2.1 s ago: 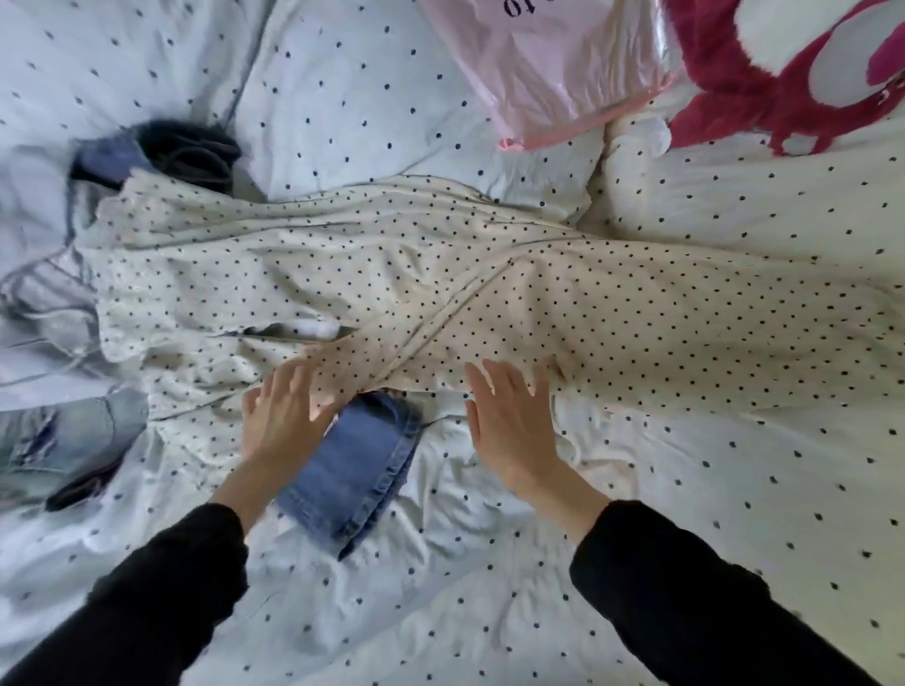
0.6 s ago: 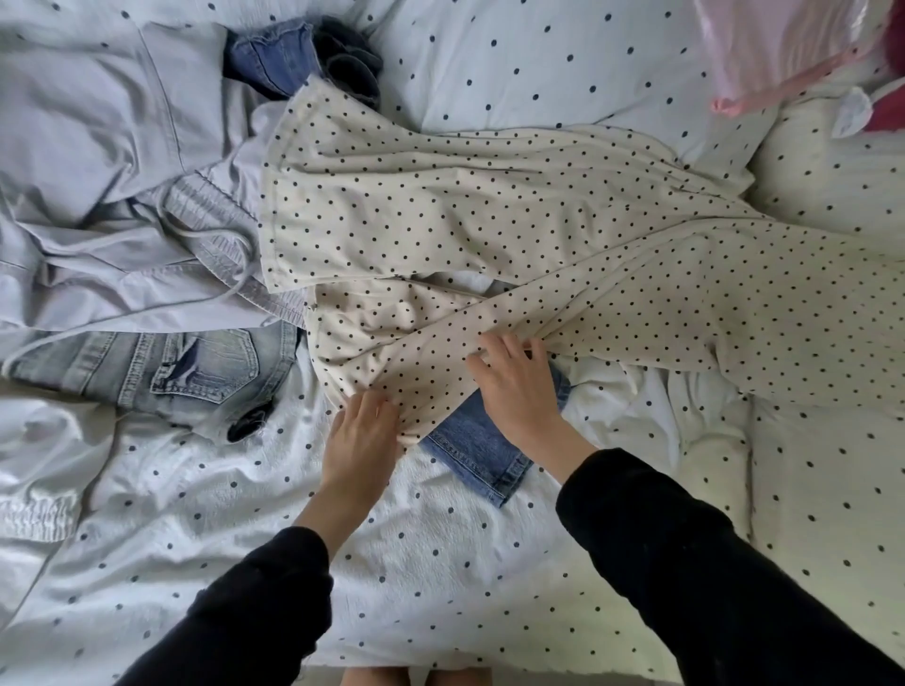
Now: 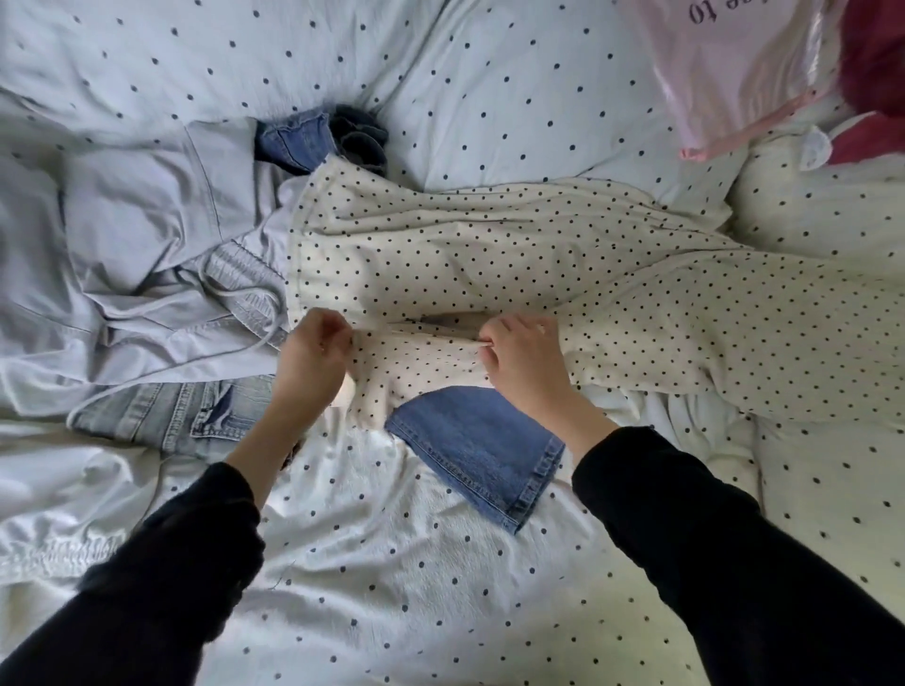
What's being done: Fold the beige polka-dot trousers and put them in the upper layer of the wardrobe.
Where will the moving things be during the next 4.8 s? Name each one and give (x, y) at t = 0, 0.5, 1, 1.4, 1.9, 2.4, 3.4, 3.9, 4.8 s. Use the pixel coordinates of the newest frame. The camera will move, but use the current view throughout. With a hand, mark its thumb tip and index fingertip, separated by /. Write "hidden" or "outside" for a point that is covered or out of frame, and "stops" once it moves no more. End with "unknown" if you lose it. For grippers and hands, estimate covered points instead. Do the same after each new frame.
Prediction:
beige polka-dot trousers: (594, 290) (590, 248) (557, 249) (558, 259) (566, 271) (546, 387) (376, 443) (350, 389) (606, 383)
left hand: (342, 328)/(346, 323) (310, 134)/(316, 130) (308, 195)/(291, 205) (351, 272)/(323, 282) (303, 249)/(280, 252) (235, 434)/(215, 442) (258, 510)/(241, 529) (220, 442)/(209, 474) (497, 461)/(494, 446)
right hand: (491, 348)/(491, 347) (459, 172)/(466, 176) (420, 212)/(421, 189) (409, 315)/(409, 289) (394, 362)/(401, 296) (343, 517)/(353, 436) (255, 324)/(264, 315) (260, 268)/(254, 247) (475, 360)/(495, 330)

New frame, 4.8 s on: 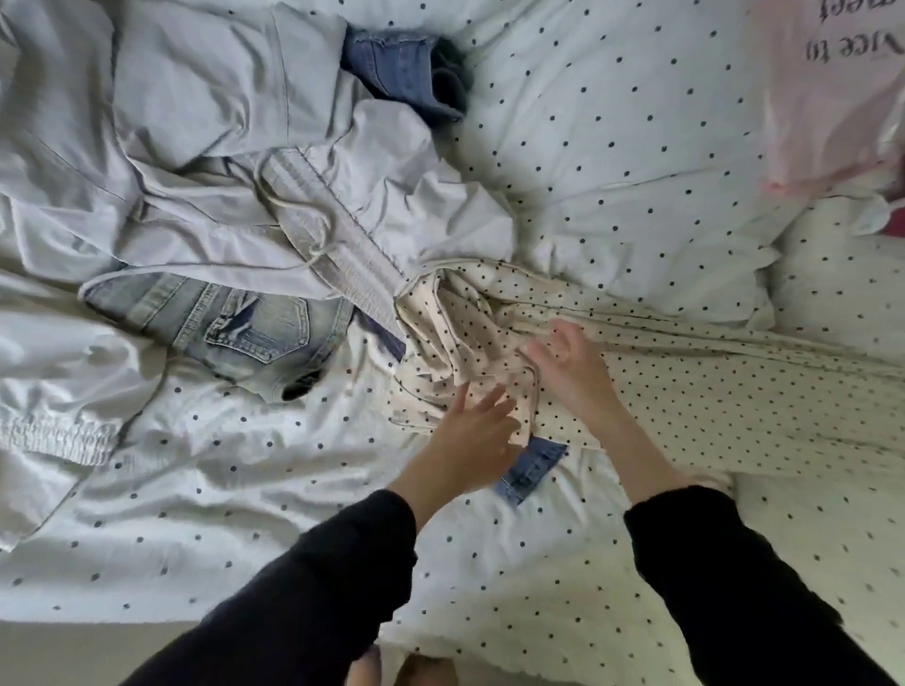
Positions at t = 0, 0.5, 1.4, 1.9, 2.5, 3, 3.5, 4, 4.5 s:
beige polka-dot trousers: (636, 389) (625, 375) (638, 367) (628, 378) (644, 384) (711, 383) (693, 389) (749, 410) (699, 401)
left hand: (517, 438)/(511, 423) (439, 324)/(438, 333) (445, 325)/(421, 316) (453, 354)/(417, 353) (447, 308)/(434, 293) (632, 353)/(633, 341) (570, 380)/(557, 370) (650, 373)/(636, 342) (608, 395)/(601, 393)
right hand: (525, 336)/(545, 312) (449, 411)/(477, 352) (500, 377)/(496, 371) (493, 394)/(497, 356) (491, 409)/(484, 375) (700, 402)/(680, 389) (627, 409)/(616, 381) (687, 408)/(650, 415) (701, 424)/(686, 394)

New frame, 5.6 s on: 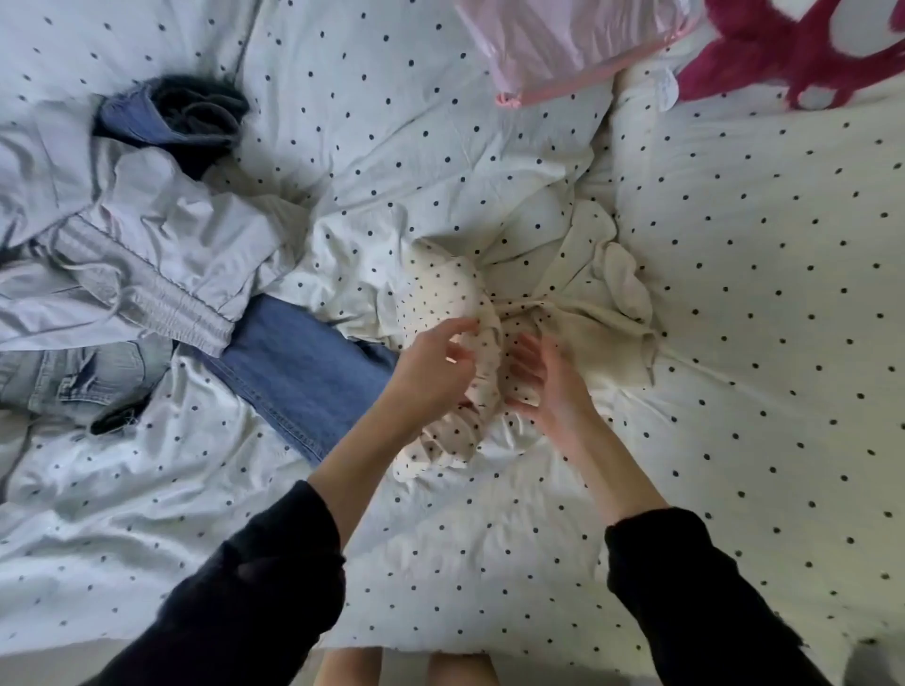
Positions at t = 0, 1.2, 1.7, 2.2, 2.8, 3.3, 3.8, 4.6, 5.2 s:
beige polka-dot trousers: (474, 354) (445, 363) (521, 365) (511, 363) (515, 362) (506, 349) (514, 292) (478, 353) (390, 351)
left hand: (465, 353)/(477, 315) (427, 336)/(408, 308) (498, 379)/(520, 330) (518, 418)/(508, 322) (517, 415)/(507, 331) (504, 407)/(504, 334) (504, 324)/(498, 247) (448, 415)/(465, 347) (339, 383)/(363, 343)
right hand: (530, 331)/(500, 339) (487, 339)/(459, 351) (546, 371)/(573, 346) (531, 411)/(538, 335) (540, 414)/(532, 343) (521, 397)/(524, 339) (552, 292)/(542, 255) (482, 414)/(480, 321) (415, 377)/(403, 332)

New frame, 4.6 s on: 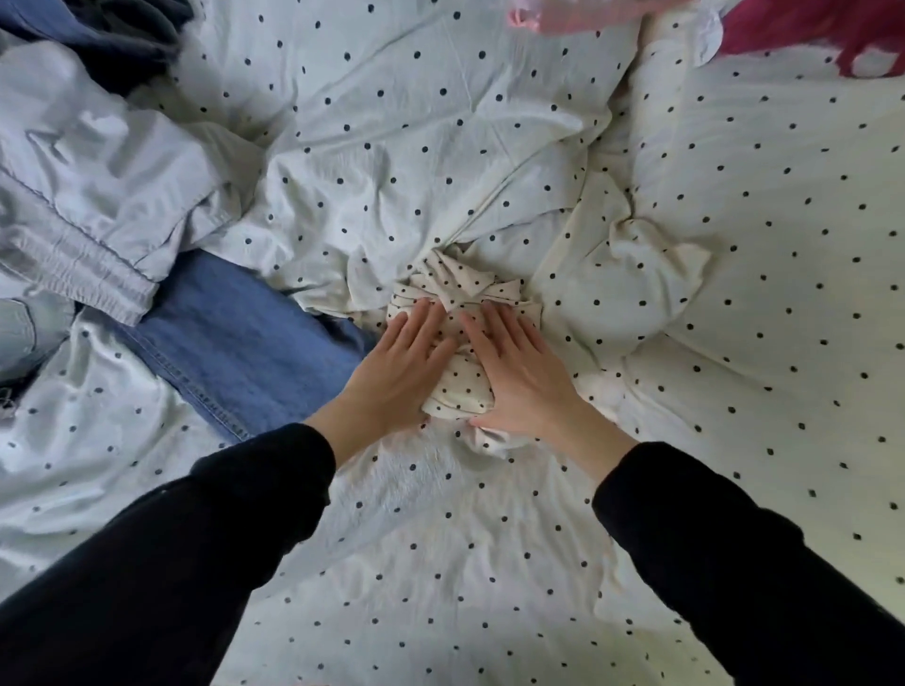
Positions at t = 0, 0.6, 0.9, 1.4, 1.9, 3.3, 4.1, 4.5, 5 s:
beige polka-dot trousers: (461, 339) (351, 326) outside hidden hidden hidden hidden hidden hidden
left hand: (421, 411)/(446, 330) (278, 366)/(314, 312) outside unknown
right hand: (463, 413)/(467, 300) (385, 364)/(371, 301) outside unknown

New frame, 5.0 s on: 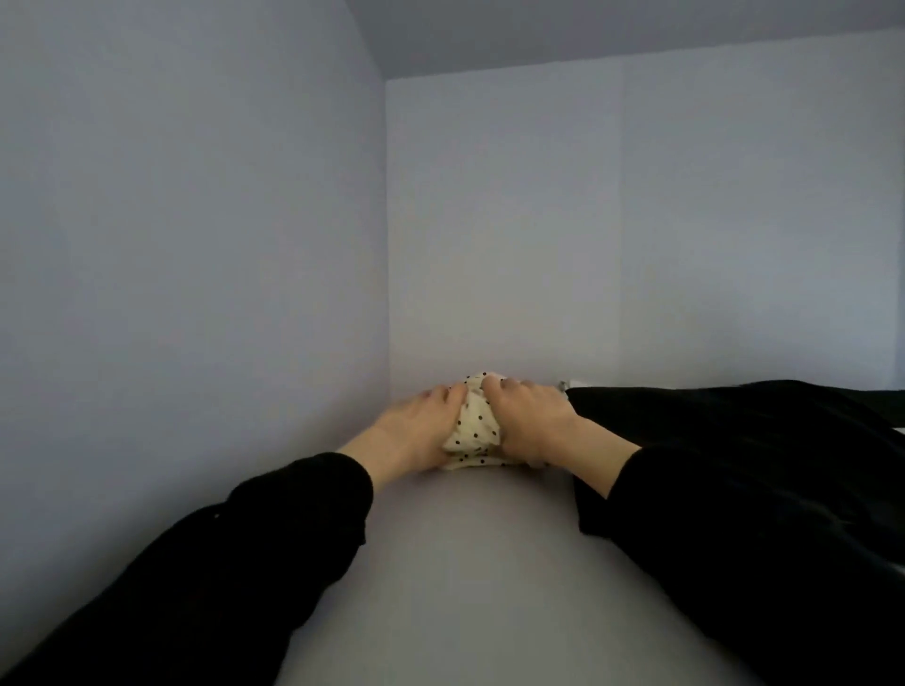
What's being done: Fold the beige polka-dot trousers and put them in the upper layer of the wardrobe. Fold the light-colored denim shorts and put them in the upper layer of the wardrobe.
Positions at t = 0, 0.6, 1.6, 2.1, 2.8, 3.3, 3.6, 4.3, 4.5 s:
beige polka-dot trousers: (477, 421) (498, 411) hidden hidden hidden hidden hidden hidden hidden
left hand: (460, 448)/(460, 394) (469, 437)/(479, 372) unknown
right hand: (498, 428)/(493, 392) (511, 431)/(511, 386) unknown

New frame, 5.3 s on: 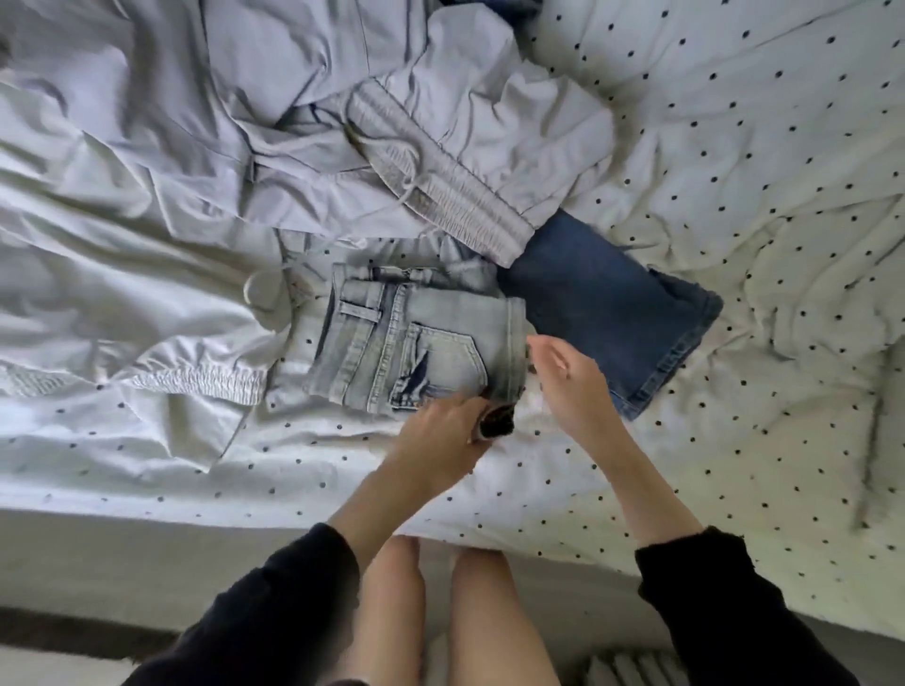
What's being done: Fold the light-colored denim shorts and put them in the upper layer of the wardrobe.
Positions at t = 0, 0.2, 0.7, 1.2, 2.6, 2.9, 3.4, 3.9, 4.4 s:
light-colored denim shorts: (421, 347) (425, 367) (426, 362) (426, 354) (474, 374) (477, 384) (178, 450) outside outside
left hand: (494, 427)/(490, 406) (462, 436)/(466, 396) (354, 368)/(332, 342) (356, 345)/(342, 336) (450, 327)/(515, 332) (454, 343)/(469, 327) (165, 509)/(95, 450) outside outside
right hand: (534, 343)/(523, 332) (526, 351)/(529, 328) (437, 308)/(431, 294) (415, 378)/(435, 338) (497, 406)/(496, 363) (400, 449)/(486, 403) (271, 486)/(227, 440) outside outside

